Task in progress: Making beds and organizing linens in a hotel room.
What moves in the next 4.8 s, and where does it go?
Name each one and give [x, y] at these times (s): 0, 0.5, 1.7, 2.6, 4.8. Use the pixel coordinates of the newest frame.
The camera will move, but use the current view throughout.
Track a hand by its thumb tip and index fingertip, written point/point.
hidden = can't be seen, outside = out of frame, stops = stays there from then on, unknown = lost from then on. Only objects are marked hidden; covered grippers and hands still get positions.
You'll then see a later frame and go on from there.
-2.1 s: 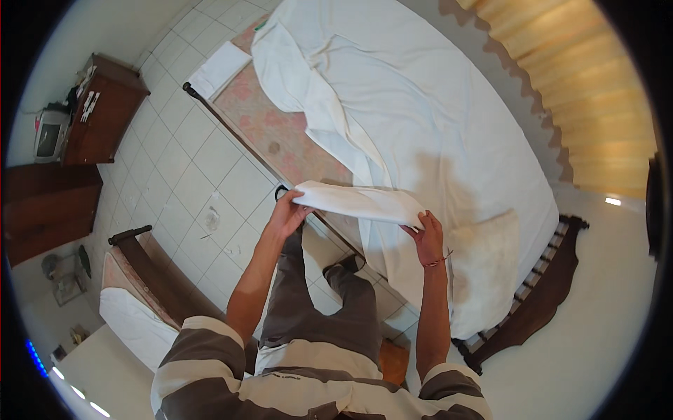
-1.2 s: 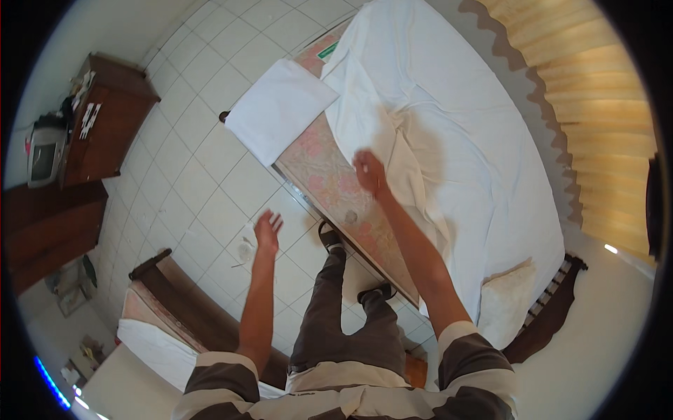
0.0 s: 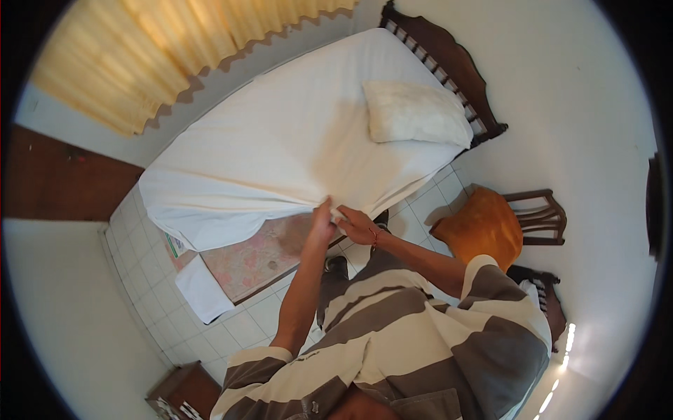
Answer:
white bed sheet: [294, 142] [352, 126] [401, 105] [460, 113] [415, 63]
bare cream pillow: [416, 113] [415, 114] [472, 105] [331, 67] [522, 230]
left hand: [332, 194]/[336, 197] [333, 217]/[321, 215] [423, 187]/[403, 176] [518, 202]/[512, 198] unknown
right hand: [337, 220]/[337, 217] [421, 123]/[416, 140] [489, 118]/[482, 124] [348, 47]/[350, 54] [473, 131]/[480, 109]

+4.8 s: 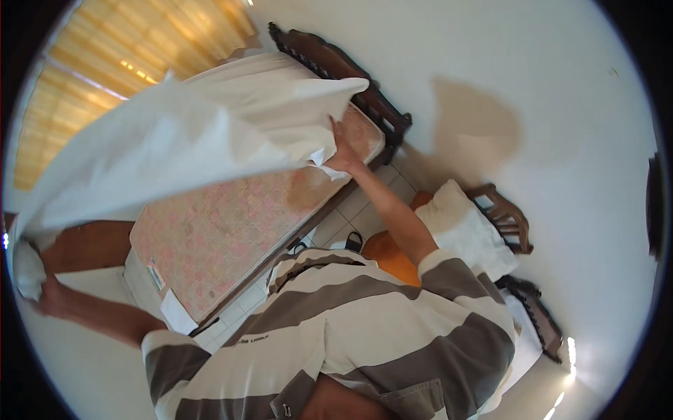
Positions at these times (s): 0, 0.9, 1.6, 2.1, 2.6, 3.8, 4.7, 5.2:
folded white pillowcase: [177, 313] [177, 313] [177, 313] [177, 313] [177, 313] [177, 313] [194, 308] [183, 317]
white bed sheet: [205, 131] [173, 251] [247, 159] [345, 247] [309, 240] [191, 343] [180, 306] [177, 324]
right hand: [317, 154]/[323, 123] [188, 162]/[189, 154] [303, 206]/[290, 188] [388, 264]/[388, 246] [332, 221]/[330, 205] [191, 324]/[194, 329] [189, 300]/[195, 283] [179, 310]/[184, 307]

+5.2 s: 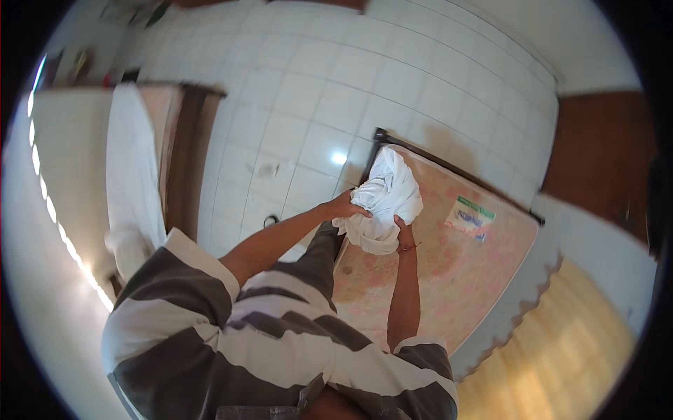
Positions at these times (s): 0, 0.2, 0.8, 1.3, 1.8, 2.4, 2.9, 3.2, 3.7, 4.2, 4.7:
folded white pillowcase: [370, 231] hidden hidden hidden hidden hidden hidden hidden hidden [197, 363] [197, 363]
white bed sheet: [385, 197] [342, 201] [200, 250] [176, 293] [168, 313] [189, 345] [217, 352] [212, 355] [193, 367] stops
beige bolster: [128, 250] [128, 250] [128, 250] [128, 250] [128, 250] [128, 250] [128, 250] [128, 250] [128, 250] [128, 250] [111, 264]
left hand: [372, 217]/[373, 198] [318, 223]/[319, 200] [179, 285]/[189, 268] [171, 317]/[174, 309] [168, 330]/[171, 326] [191, 362]/[193, 359] [218, 367]/[225, 365] [213, 371]/[226, 374] [165, 348]/[166, 356] [164, 301]/[166, 300] [154, 285]/[163, 287]
right hand: [394, 215]/[395, 206] [360, 210]/[361, 197] [190, 244]/[196, 243] [155, 292]/[163, 283] [140, 305]/[151, 303] [143, 285]/[150, 278] [139, 272]/[143, 265] [138, 279]/[143, 273] [144, 269]/[150, 263] [128, 256]/[122, 234] [106, 257]/[103, 252]

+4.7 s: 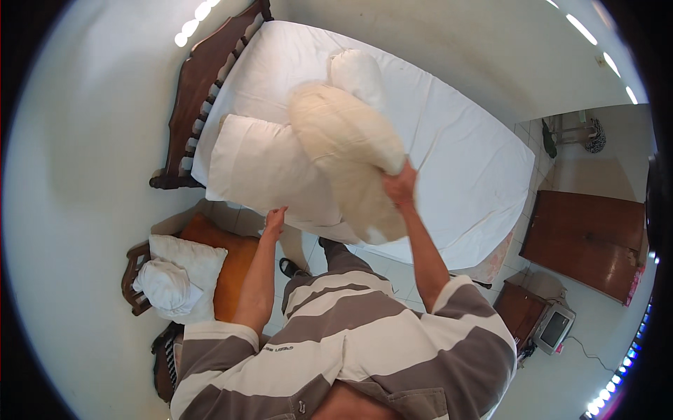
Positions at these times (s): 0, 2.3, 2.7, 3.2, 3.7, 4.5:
beige bolster: [355, 157] [508, 341] [453, 393] outside [360, 407] hidden
pillow in white pillowcase: [268, 170] [441, 189] [448, 181] [447, 185] [437, 182] [439, 185]
white bolster: [357, 79] [357, 79] [357, 79] [357, 79] [357, 79] [378, 133]
left hand: [286, 206]/[279, 212] [418, 178]/[407, 159] [446, 225]/[448, 220] [465, 218]/[461, 211] [421, 198]/[403, 176] [381, 179]/[351, 185]
right hand: [380, 165]/[391, 154] [511, 343]/[514, 346] [445, 396]/[440, 405] outside [385, 366]/[382, 366] [413, 389]/[412, 387]

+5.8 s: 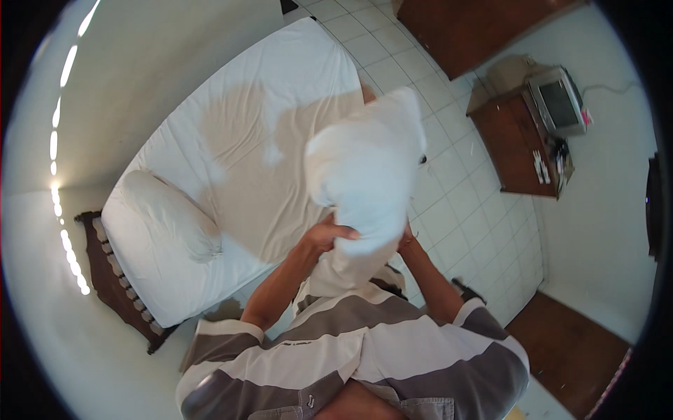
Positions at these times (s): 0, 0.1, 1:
pillow in white pillowcase: [364, 184] [391, 178] [460, 181]
white bed sheet: [252, 157] [252, 157] [242, 127]
left hand: [357, 235]/[367, 209] [384, 220]/[389, 191] [290, 132]/[287, 132]
right hand: [406, 198]/[375, 195] [423, 189]/[400, 184] [473, 175]/[490, 153]

